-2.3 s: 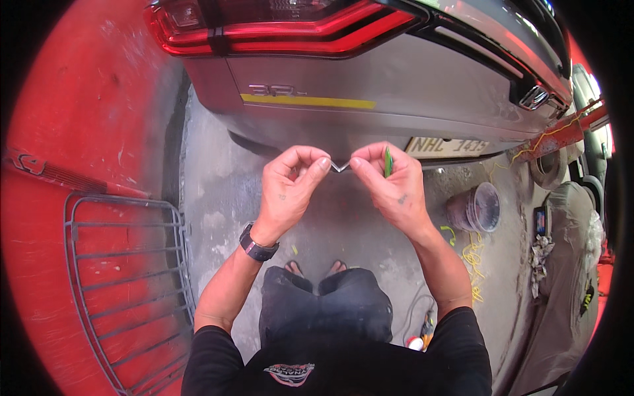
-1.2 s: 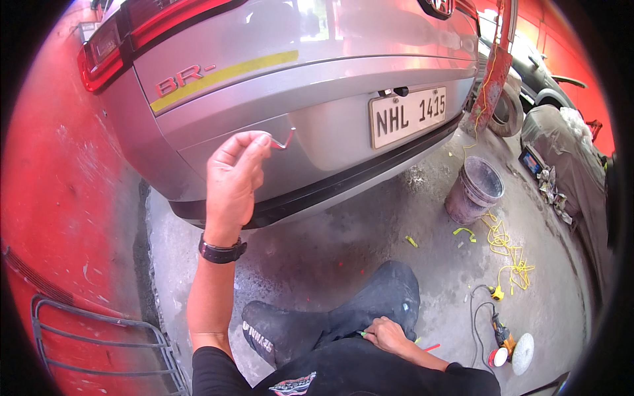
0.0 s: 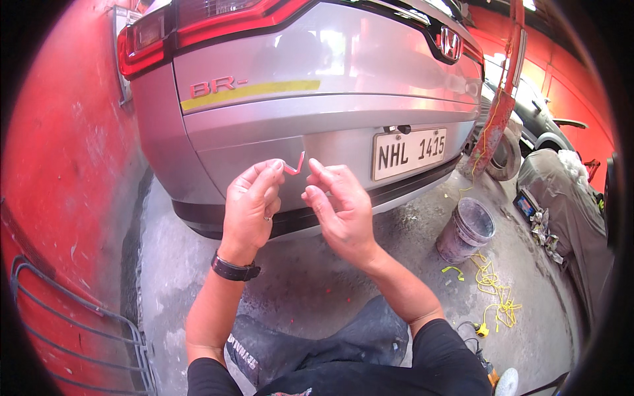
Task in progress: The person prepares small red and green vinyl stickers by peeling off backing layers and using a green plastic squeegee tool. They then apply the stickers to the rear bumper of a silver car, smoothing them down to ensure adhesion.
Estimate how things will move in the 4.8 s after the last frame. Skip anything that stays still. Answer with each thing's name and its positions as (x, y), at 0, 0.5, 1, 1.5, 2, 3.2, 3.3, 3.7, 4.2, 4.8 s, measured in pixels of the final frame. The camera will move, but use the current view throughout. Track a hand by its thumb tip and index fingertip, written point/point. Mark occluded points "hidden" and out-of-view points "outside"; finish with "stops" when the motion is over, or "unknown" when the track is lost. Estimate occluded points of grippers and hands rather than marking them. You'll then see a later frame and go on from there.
chrome V-shaped emblem letter: (296, 169) (297, 176) (306, 179) (309, 186) (308, 188) (302, 204) (296, 203) (278, 208) (279, 224) (294, 239)
green utility knife: (373, 358) (373, 358) (373, 358) (373, 358) (373, 358) (373, 358) (373, 358) (373, 358) (357, 362) (349, 243)
left hand: (274, 165)/(283, 164) (274, 169)/(283, 172) (283, 179)/(293, 179) (287, 181)/(299, 187) (286, 189)/(292, 182) (280, 201)/(288, 197) (275, 199)/(285, 200) (267, 214)/(277, 215) (266, 230)/(270, 236) (281, 244)/(286, 249)
right hand: (313, 189)/(309, 162) (310, 188)/(312, 170) (307, 187)/(313, 178) (313, 194)/(323, 184) (345, 205)/(340, 201) (320, 205)/(311, 200) (323, 210)/(317, 205) (348, 328)/(353, 325) (360, 366)/(364, 360) (334, 258)/(327, 247)

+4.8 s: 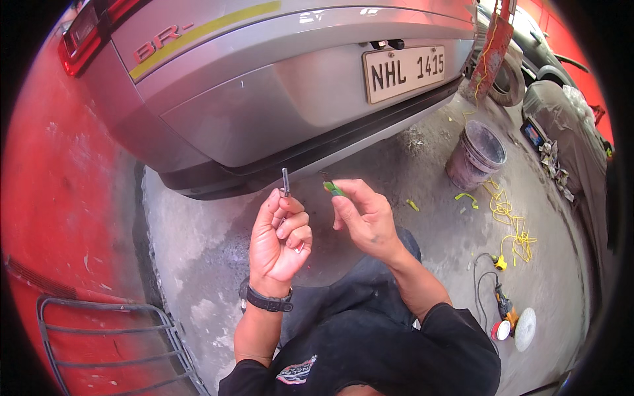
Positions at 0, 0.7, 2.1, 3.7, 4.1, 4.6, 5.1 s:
chrome V-shaped emblem letter: (286, 183) (307, 183) (323, 199) (318, 208) (312, 204) (312, 203) (308, 207)
green utility knife: (334, 190) (332, 168) (336, 165) (351, 175) (329, 186) (326, 184) (317, 188)
left hand: (273, 192)/(279, 197) (293, 192)/(299, 195) (307, 201)/(313, 205) (301, 209)/(307, 217) (297, 207)/(306, 210) (299, 206)/(308, 209) (295, 207)/(303, 213)
right hand: (337, 199)/(326, 186) (335, 194)/(348, 200) (331, 194)/(347, 199) (347, 195)/(344, 207) (331, 210)/(328, 203) (328, 212)/(324, 209) (323, 216)/(315, 212)

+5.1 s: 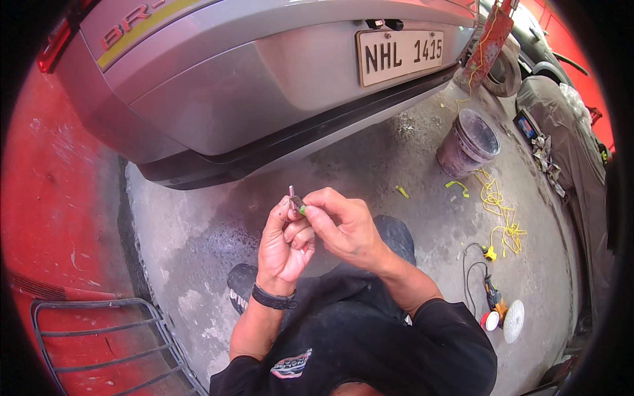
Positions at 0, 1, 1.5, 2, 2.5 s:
green utility knife: (302, 210) (308, 207) (336, 187) (337, 219) hidden
left hand: (280, 199)/(288, 207) (284, 198)/(293, 207) (280, 199)/(288, 205) (275, 201)/(285, 205) (276, 201)/(278, 198)
right hand: (311, 211)/(301, 207) (316, 208)/(310, 201) (329, 197)/(326, 198) (318, 226)/(326, 211) (373, 308)/(378, 306)

